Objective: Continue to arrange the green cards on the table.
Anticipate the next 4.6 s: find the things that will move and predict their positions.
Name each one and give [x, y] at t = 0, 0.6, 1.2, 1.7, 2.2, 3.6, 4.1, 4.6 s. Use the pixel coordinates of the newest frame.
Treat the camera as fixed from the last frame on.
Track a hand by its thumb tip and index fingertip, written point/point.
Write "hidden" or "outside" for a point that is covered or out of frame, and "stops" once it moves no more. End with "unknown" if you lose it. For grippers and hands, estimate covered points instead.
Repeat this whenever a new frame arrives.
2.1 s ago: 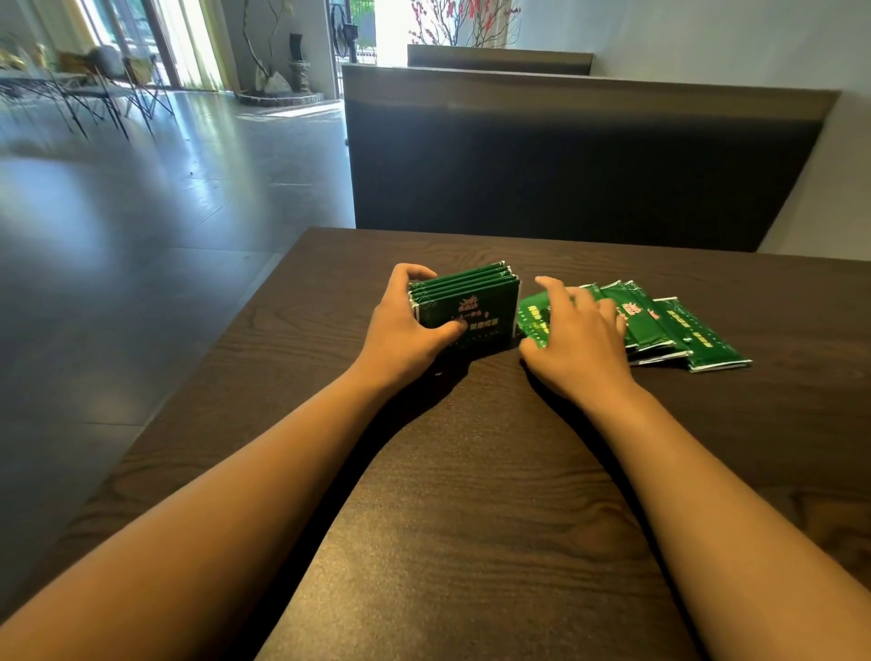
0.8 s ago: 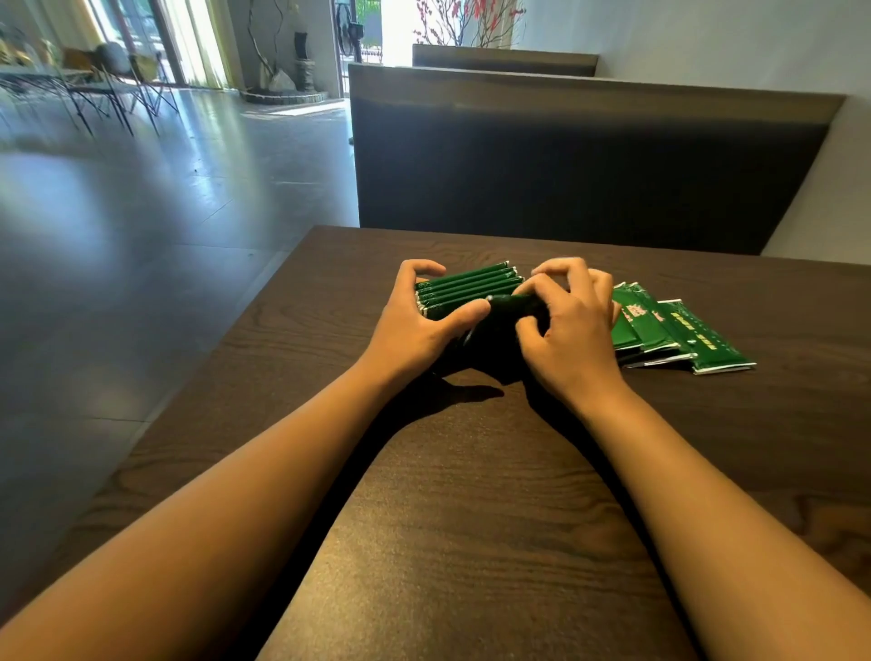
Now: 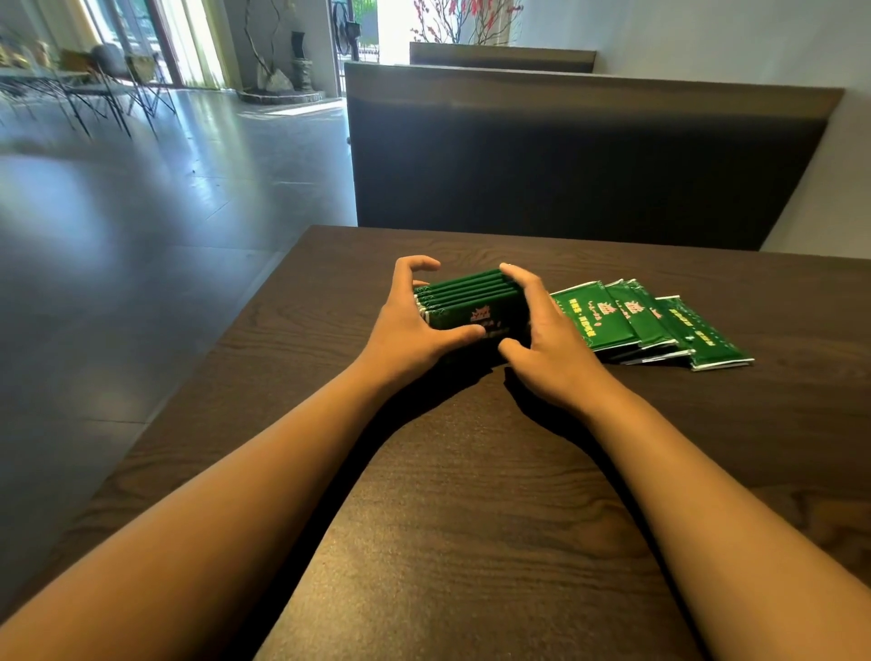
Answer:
green card packet: [593, 316] [570, 315] [563, 317] [562, 316] [558, 304] [484, 328] stops
green card packet: hidden hidden hidden hidden hidden [623, 320] [623, 320] [577, 321]
right hand: [505, 339]/[499, 266] [543, 335]/[556, 291] [534, 339]/[571, 261] [526, 342]/[573, 253] [525, 337]/[577, 251] [500, 327]/[510, 258] [514, 314]/[531, 247] [547, 334]/[556, 310]

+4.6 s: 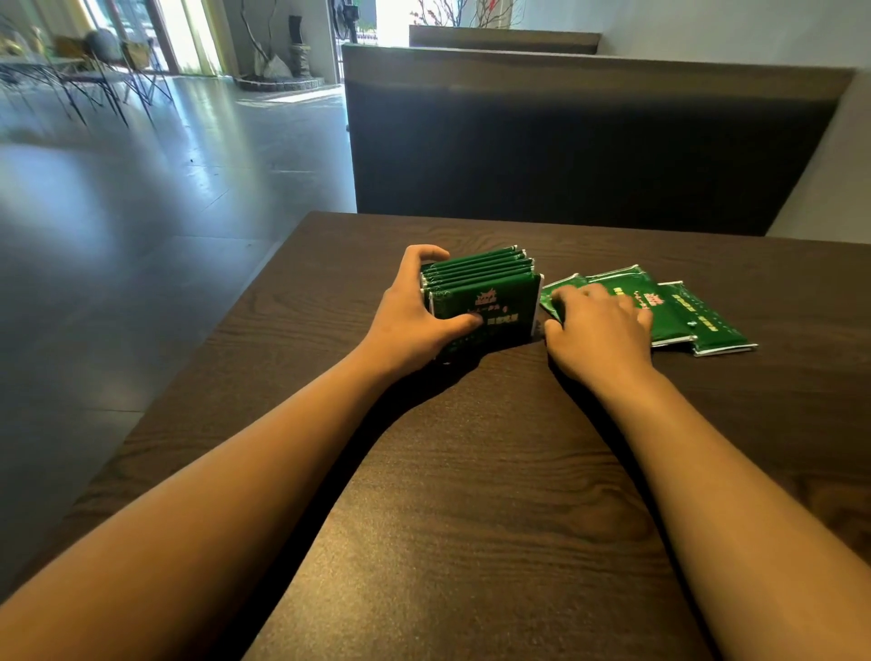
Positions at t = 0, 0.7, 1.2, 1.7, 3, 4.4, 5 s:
stack of green packets: [480, 296] [468, 290] [466, 291] [468, 281] [480, 299] [461, 288] [471, 285]
green card packet: [487, 313] [475, 306] [473, 307] [459, 307] hidden hidden hidden
green card packet: [578, 305] [562, 305] [565, 275] [512, 301] [487, 321] [470, 308] hidden
green card packet: [644, 305] [644, 305] [644, 305] [644, 305] [610, 303] [581, 281] [484, 312]
left hand: [473, 320]/[448, 259] [467, 310]/[434, 256] [465, 312]/[432, 254] [487, 328]/[443, 252] [478, 325]/[449, 258] [467, 317]/[427, 248] [484, 321]/[438, 248]
right hand: [548, 320]/[557, 295] [532, 328]/[570, 258] [573, 285]/[598, 234] [524, 304]/[517, 287] [569, 290]/[612, 251] [607, 275]/[612, 252] [505, 312]/[515, 247]

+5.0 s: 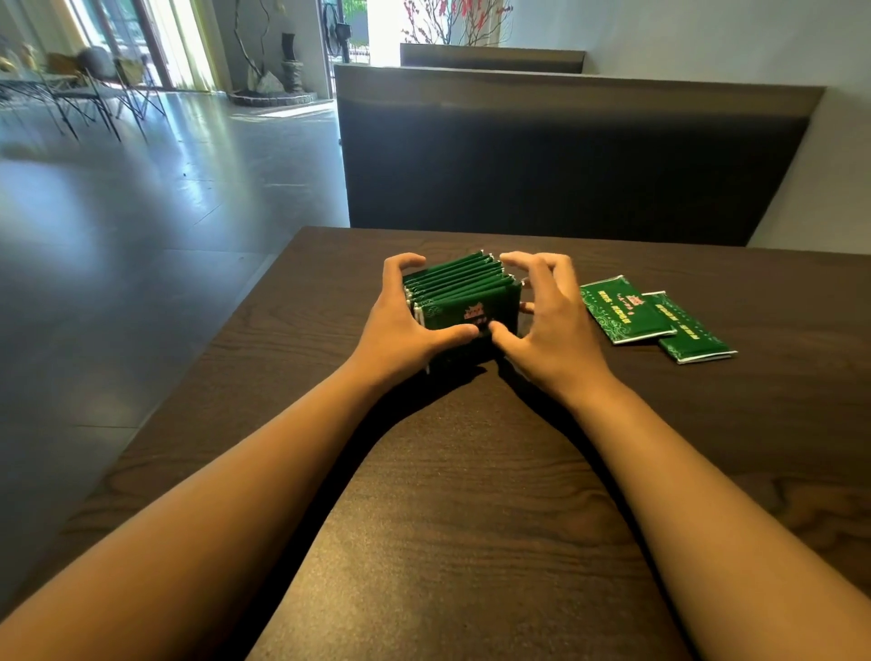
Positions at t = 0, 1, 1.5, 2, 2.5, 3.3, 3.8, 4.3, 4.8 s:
stack of green packets: [460, 297] [462, 302] [456, 299] [455, 292] [469, 302] [481, 313] [469, 305] [467, 303] [452, 297]
green card packet: [626, 309] [563, 313] [563, 301] [530, 307] [481, 325] [491, 331] [484, 318] [485, 317] [470, 313]
green card packet: [686, 328] [686, 328] [686, 328] [686, 328] [686, 328] [679, 327] [576, 313] [572, 311] [577, 294]
right hand: [494, 323]/[501, 260] [549, 329]/[586, 298] [546, 322]/[592, 272] [557, 297]/[541, 293] [508, 300]/[521, 245] [577, 318]/[617, 300] [539, 322]/[563, 294] [542, 335]/[600, 260] [589, 282]/[600, 268]

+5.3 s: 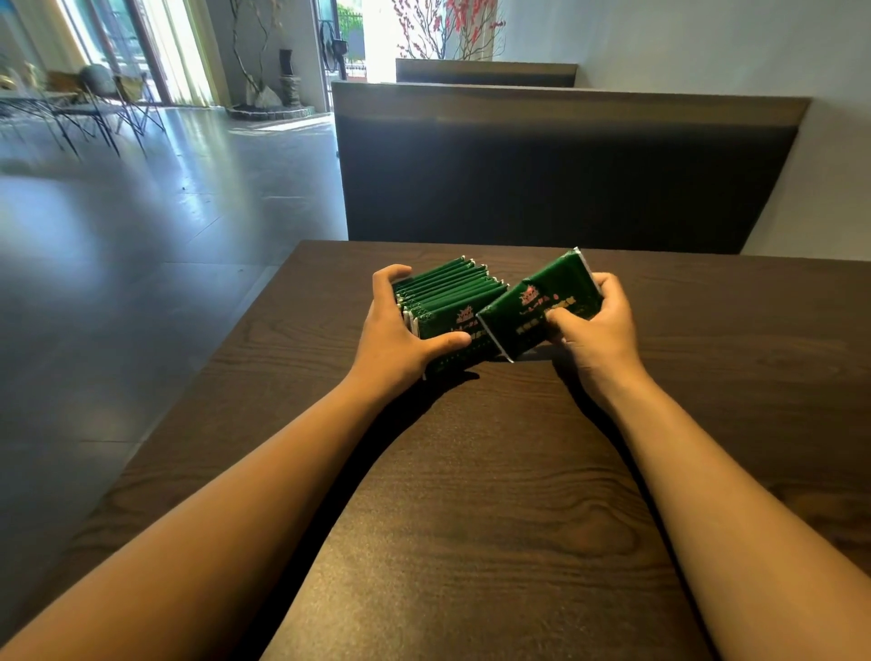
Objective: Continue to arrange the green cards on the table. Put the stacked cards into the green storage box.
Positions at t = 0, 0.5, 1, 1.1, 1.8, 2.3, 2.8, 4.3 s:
stack of green packets: [449, 305] [482, 324] [495, 344] [496, 339] [481, 337] [498, 341] [491, 334] hidden
green card packet: [540, 305] [493, 352] [500, 371] [500, 366] [487, 368] [502, 369] [496, 357] hidden
left hand: [465, 340]/[415, 270] [474, 361]/[439, 272] [486, 377]/[459, 271] [486, 371]/[461, 275] [491, 373]/[454, 267] [487, 382]/[455, 269] [481, 367]/[449, 271] unknown
right hand: [549, 315]/[565, 290] [541, 268]/[537, 273] [529, 281]/[504, 280] [545, 272]/[522, 269] [493, 285]/[484, 261] [543, 270]/[515, 269] [509, 358]/[530, 264] unknown

